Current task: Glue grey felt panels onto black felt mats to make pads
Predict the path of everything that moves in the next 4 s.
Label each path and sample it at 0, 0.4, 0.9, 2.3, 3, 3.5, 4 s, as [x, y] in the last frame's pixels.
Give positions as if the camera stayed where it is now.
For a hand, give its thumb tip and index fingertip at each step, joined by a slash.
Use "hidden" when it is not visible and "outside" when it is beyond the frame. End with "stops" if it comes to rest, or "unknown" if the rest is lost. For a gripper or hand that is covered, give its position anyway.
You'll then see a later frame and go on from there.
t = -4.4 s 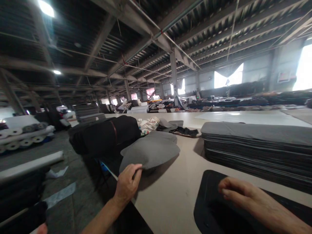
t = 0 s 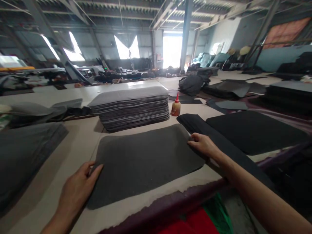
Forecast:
grey felt panel: [145, 161] [145, 162] [147, 161] [148, 160] [129, 110] [86, 0] [126, 82]
left hand: [101, 165]/[97, 165] [101, 166]/[97, 164] [100, 166]/[93, 162] [114, 192]/[114, 168] unknown
right hand: [189, 142]/[190, 142] [189, 143]/[190, 140] [191, 143]/[193, 139] [182, 163]/[178, 146] unknown

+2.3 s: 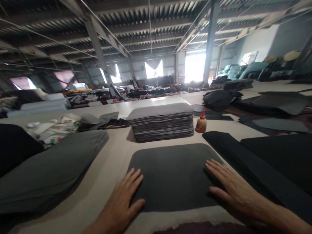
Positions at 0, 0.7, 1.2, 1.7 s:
grey felt panel: [175, 175] [165, 128] [154, 69] [159, 103]

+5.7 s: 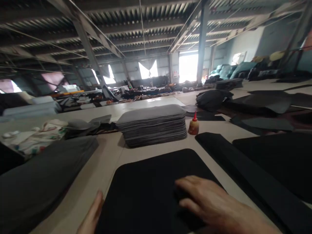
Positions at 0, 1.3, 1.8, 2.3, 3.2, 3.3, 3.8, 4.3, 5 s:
black felt mat: [156, 192] hidden [168, 184] stops
glue bottle with red nozzle: [194, 126] [194, 126] [189, 131] [183, 137] [133, 204] [132, 204] [125, 198] [133, 156] [175, 143]
right hand: [186, 204]/[178, 190] [197, 136]/[197, 131] unknown

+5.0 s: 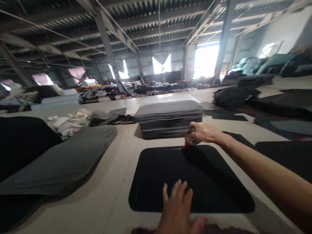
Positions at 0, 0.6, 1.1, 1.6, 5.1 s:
glue bottle with red nozzle: [192, 137] [231, 143] [284, 192] [223, 195] [212, 122]
dark fabric strip: [268, 172] [268, 172] [268, 172] [268, 172] [262, 153]
left hand: [201, 222]/[193, 191] [173, 195]/[164, 162] [173, 192]/[165, 163] [166, 158]/[163, 156] unknown
right hand: [191, 134]/[191, 131] [232, 141]/[232, 137] [288, 194]/[282, 183] [216, 192]/[212, 183] [258, 162]/[254, 164]

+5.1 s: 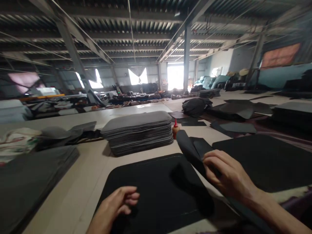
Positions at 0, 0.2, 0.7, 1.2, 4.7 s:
dark fabric strip: [200, 159] [182, 189] [180, 203] [152, 189] [161, 215]
right hand: [207, 164]/[204, 167] [197, 194]/[194, 203] outside/[189, 192] [205, 180]/[205, 181] outside/[163, 212]

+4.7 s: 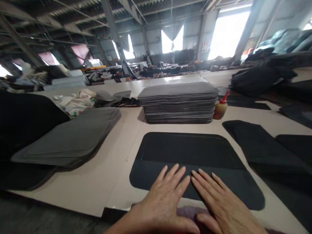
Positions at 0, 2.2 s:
glue bottle with red nozzle: [220, 109] [215, 124]
dark fabric strip: [193, 182] [184, 178]
left hand: outside/[191, 178] [131, 200]/[134, 170]
right hand: [202, 209]/[195, 181] [217, 126]/[214, 117]

